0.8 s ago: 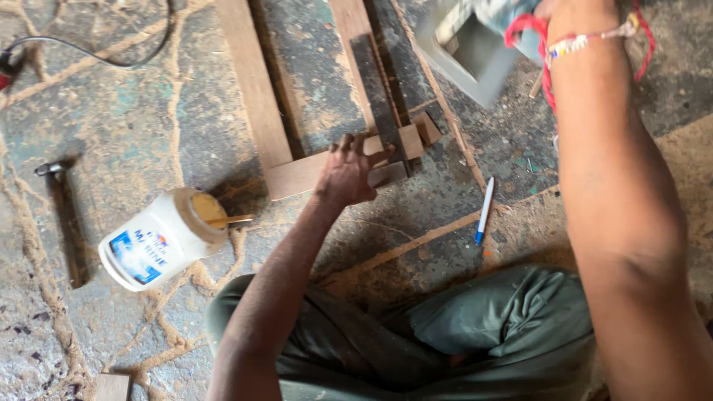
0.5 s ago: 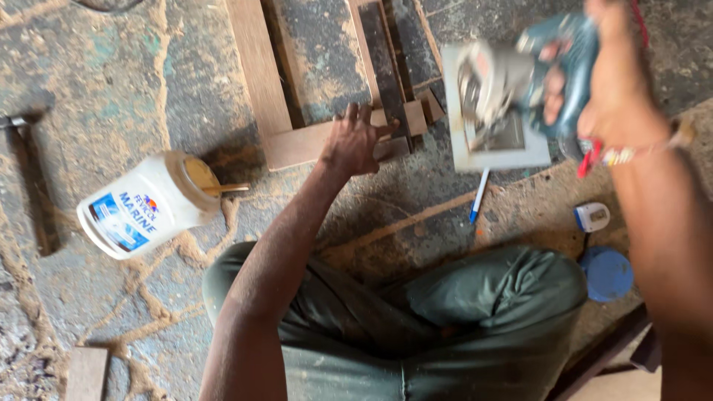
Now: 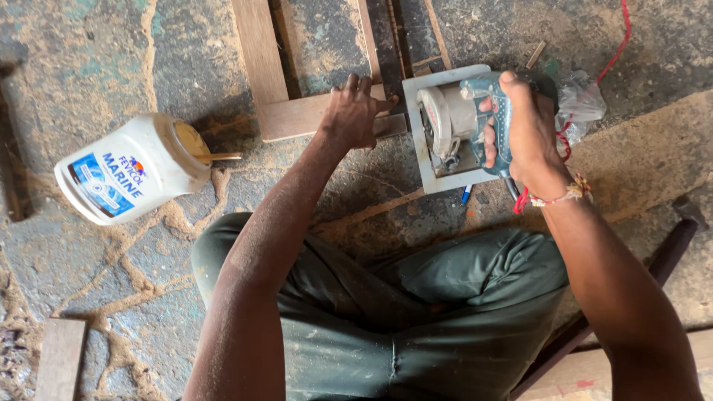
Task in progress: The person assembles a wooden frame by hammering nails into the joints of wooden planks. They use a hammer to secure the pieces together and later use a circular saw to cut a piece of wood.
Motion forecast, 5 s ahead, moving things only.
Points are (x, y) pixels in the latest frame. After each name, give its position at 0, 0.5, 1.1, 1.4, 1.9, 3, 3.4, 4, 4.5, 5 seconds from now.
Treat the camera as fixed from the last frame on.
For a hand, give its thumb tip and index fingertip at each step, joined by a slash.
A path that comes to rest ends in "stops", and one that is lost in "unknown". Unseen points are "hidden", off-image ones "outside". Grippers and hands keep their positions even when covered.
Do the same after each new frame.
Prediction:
circular saw: (468, 125) (459, 131) (457, 125) (456, 116) (454, 99) (467, 16) (538, 2) (522, 41) stops
white and blue pen: (467, 195) (467, 195) (467, 195) (467, 195) (467, 195) (467, 195) (467, 195) (467, 195) (467, 195) (508, 172)
metal try square: (389, 61) (387, 72) (389, 75) (387, 75) (385, 76) (378, 62) (384, 54) (378, 50) (390, 67) (398, 78)
left hand: (376, 140)/(394, 103) (381, 137)/(394, 105) (383, 135)/(394, 105) (390, 132)/(392, 105) (384, 133)/(390, 103) (365, 136)/(387, 103) (362, 139)/(390, 101) (357, 137)/(379, 96) (373, 144)/(395, 106) (375, 148)/(383, 122)
right hand: (509, 74)/(487, 107) (494, 80)/(490, 109) (491, 70)/(488, 105) (489, 58)/(486, 95) (486, 34)/(482, 72) outside outside (641, 39)/(612, 47) (472, 169)/(483, 161) (496, 163)/(489, 158)

